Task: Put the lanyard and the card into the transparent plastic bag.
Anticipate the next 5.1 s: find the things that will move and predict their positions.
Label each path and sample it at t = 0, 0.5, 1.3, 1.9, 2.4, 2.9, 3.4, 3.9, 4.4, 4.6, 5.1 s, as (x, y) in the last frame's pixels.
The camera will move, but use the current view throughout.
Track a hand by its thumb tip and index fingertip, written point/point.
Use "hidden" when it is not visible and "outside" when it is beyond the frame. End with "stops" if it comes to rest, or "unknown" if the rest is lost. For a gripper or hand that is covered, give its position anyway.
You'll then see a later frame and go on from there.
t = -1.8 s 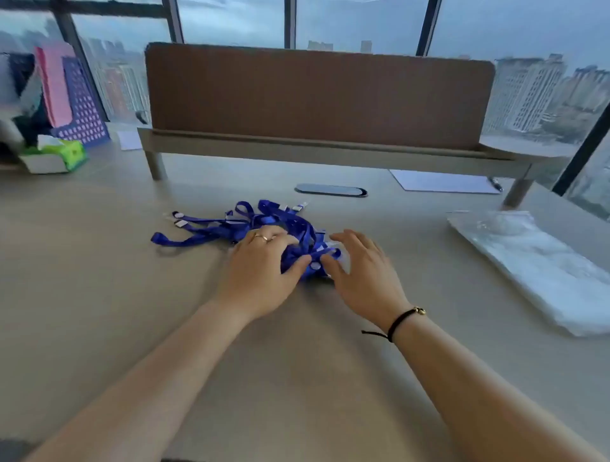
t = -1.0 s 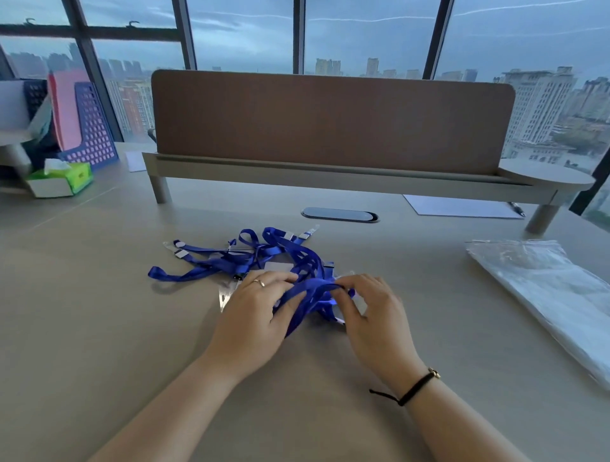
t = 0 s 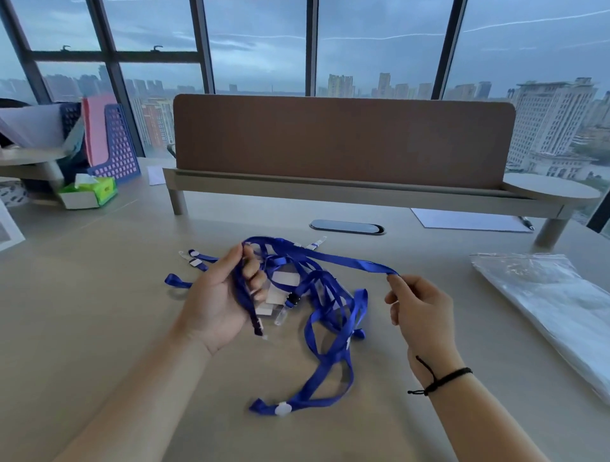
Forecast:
blue lanyard: (281, 251) (272, 301) (225, 271) (224, 285) (232, 289) (253, 307) (267, 320) (373, 283) (481, 322) (468, 321) (463, 324)
white card in clear holder: hidden hidden (273, 285) (268, 297) (271, 282) (268, 297) (279, 296) hidden hidden hidden hidden
transparent zip bag: (553, 307) (553, 307) (553, 307) (553, 307) (553, 307) (553, 307) (553, 307) (553, 307) (553, 307) outside outside
left hand: (245, 246)/(255, 255) (276, 278)/(288, 286) (202, 243)/(221, 251) (195, 245)/(225, 261) (214, 250)/(236, 269) (242, 255)/(273, 270) (275, 298)/(287, 280) (351, 294)/(380, 299) (451, 318)/(480, 298) (437, 316)/(470, 296) (434, 317)/(464, 292)
right hand: (393, 277)/(385, 285) (280, 321)/(275, 328) (246, 314)/(262, 288) (245, 322)/(259, 298) (288, 289)/(281, 282) (292, 287)/(292, 284) (304, 288)/(307, 288) (423, 301)/(429, 299) (530, 313)/(535, 324) (560, 329)/(551, 334) (563, 329)/(566, 340)

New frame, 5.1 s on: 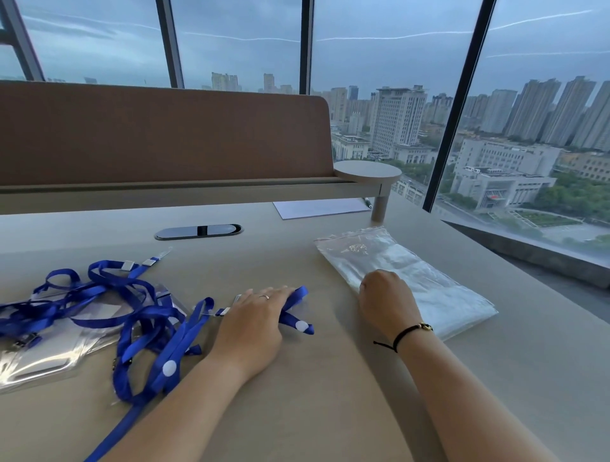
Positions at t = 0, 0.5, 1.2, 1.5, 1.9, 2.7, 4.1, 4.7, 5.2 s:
blue lanyard: (293, 311) (276, 305) (277, 457) outside outside outside (374, 359) (350, 346) (271, 415)
white card in clear holder: hidden hidden hidden hidden hidden outside (372, 370) (356, 373) outside
transparent zip bag: (405, 280) (365, 277) outside outside (409, 452) (384, 422) (346, 349) (332, 355) (272, 397)
left hand: (265, 312)/(293, 279) (253, 317)/(286, 276) (257, 381)/(303, 335) (255, 388)/(289, 352) (253, 395)/(308, 357) (279, 404)/(311, 384) (328, 375)/(308, 362) (341, 367)/(340, 357) outside/(264, 460)
right hand: (375, 291)/(375, 301) (360, 298)/(351, 298) (455, 380)/(418, 357) (301, 414)/(322, 370) (355, 381)/(368, 412) (383, 372)/(379, 398) (376, 407)/(365, 387) (382, 396)/(379, 395) (367, 383)/(369, 383)

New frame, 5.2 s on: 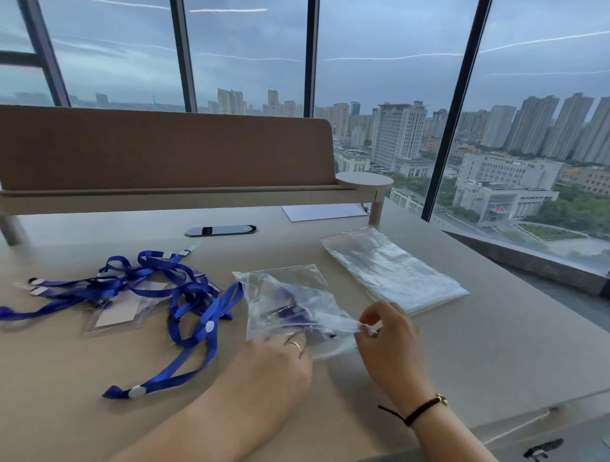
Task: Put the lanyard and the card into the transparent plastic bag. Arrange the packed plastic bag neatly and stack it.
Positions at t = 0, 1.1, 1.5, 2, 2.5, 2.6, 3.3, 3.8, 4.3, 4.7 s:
blue lanyard: (297, 317) (275, 333) outside (328, 375) (308, 312) stops
white card in clear holder: (300, 322) (236, 404) outside (316, 346) (289, 280) stops
transparent zip bag: (297, 310) (288, 244) (307, 308) (315, 321) (306, 283) (298, 282) stops
blue lanyard: (195, 343) (195, 343) (195, 343) (195, 343) (195, 343) (195, 343) (195, 343) (195, 343) (184, 358) (192, 346)
left hand: (268, 391)/(286, 376) (225, 164)/(223, 166) (223, 161)/(217, 131) (248, 243)/(236, 228) (314, 305)/(312, 282) (313, 309)/(311, 286) (312, 328)/(300, 292) (282, 316)/(278, 279) (178, 359)/(156, 334) (151, 361)/(162, 348)
right hand: (360, 330)/(361, 326) (378, 170)/(376, 177) (382, 154)/(379, 171) (332, 236)/(331, 238) (313, 234)/(318, 226) (309, 253)/(312, 239) (307, 302)/(307, 282) (300, 285)/(301, 273) (189, 323)/(187, 318) (194, 341)/(170, 330)

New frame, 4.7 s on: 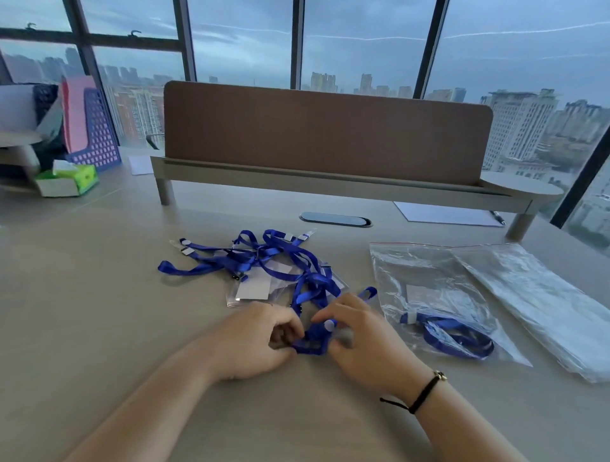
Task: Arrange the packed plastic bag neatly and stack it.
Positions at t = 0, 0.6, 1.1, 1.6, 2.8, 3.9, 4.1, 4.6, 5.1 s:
blue lanyard: (315, 338) (302, 313) (282, 285) (257, 233) (210, 295) (252, 314) (243, 305) (251, 262) (311, 273)
white card in clear holder: (254, 286) (254, 286) (254, 286) (254, 286) (251, 288) (249, 281) (246, 281) (257, 282) (314, 291)
left hand: (294, 352)/(304, 340) (287, 304)/(282, 297) (263, 257)/(251, 295) (205, 232)/(255, 256) (186, 252)/(183, 269) (244, 277)/(263, 271) (229, 269)/(255, 263) (257, 280)/(269, 257) (315, 279)/(324, 263)
right hand: (334, 341)/(312, 323) (335, 316)/(325, 310) (275, 330)/(283, 298) (246, 203)/(249, 220) (236, 311)/(238, 282) (274, 300)/(261, 290) (276, 310)/(256, 298) (270, 293)/(284, 284) (321, 302)/(316, 303)

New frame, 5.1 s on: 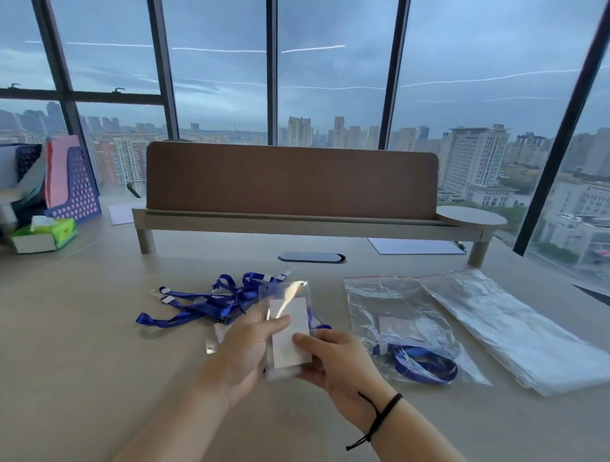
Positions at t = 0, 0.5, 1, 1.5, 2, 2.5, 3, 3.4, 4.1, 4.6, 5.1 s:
blue lanyard: (292, 313) (370, 322) (412, 307) (392, 309) (399, 313) (374, 301) (276, 311) (203, 336) (247, 352) (275, 370) (264, 388)
white card in clear holder: (289, 331) (399, 341) (447, 342) (421, 335) (427, 341) (400, 330) (303, 336) (220, 373) (263, 387) (283, 397) (271, 417)
transparent zip bag: (510, 329) (510, 329) (510, 329) (510, 329) (515, 324) (514, 329) (406, 363) (388, 388) (432, 400) (442, 402) (390, 397)
left hand: (288, 319)/(297, 303) (370, 307)/(375, 314) (422, 318)/(436, 321) (405, 319)/(409, 317) (415, 325)/(414, 325) (386, 313)/(389, 312) (287, 316)/(300, 310) (217, 344)/(232, 330) (258, 363)/(270, 358) (274, 398)/(296, 368) (266, 420)/(282, 377)
right hand: (295, 341)/(290, 343) (400, 349)/(391, 351) (448, 353)/(448, 357) (503, 359)/(512, 371) (525, 347)/(537, 373) (504, 328)/(495, 331) (399, 436)/(390, 434) outside (299, 387)/(331, 379) (343, 404)/(350, 421) (342, 432)/(342, 434)

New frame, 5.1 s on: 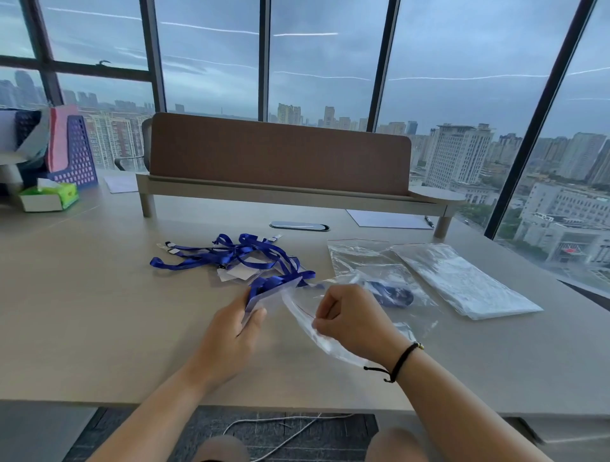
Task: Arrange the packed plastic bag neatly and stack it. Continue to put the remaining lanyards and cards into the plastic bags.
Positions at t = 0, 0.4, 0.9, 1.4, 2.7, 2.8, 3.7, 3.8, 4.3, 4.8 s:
blue lanyard: (265, 289) (299, 326) (324, 357) (334, 331) (327, 330) (331, 330) (359, 313) (358, 312) (367, 335) (384, 356)
white card in clear holder: (272, 297) (307, 334) (328, 328) (350, 320) (329, 342) (330, 339) (359, 319) (360, 320) (368, 345) (386, 355)
transparent zip bag: (357, 319) (344, 321) (333, 317) (351, 320) (333, 331) (334, 327) (358, 289) (360, 280) (379, 260) (382, 300)
left hand: (266, 309)/(278, 282) (276, 335)/(301, 330) (281, 354)/(318, 346) (291, 324)/(336, 311) (322, 344)/(313, 313) (330, 349)/(305, 317) (310, 252)/(310, 253) (308, 230)/(314, 230) (323, 152)/(328, 149) (346, 218)/(341, 214)
right hand: (319, 323)/(320, 322) (315, 337)/(322, 323) (324, 329)/(324, 325) (333, 315)/(332, 313) (351, 331)/(339, 318) (357, 350)/(349, 333) (425, 275)/(425, 278) (432, 253)/(433, 254) (481, 173)/(493, 154) (425, 215)/(430, 206)

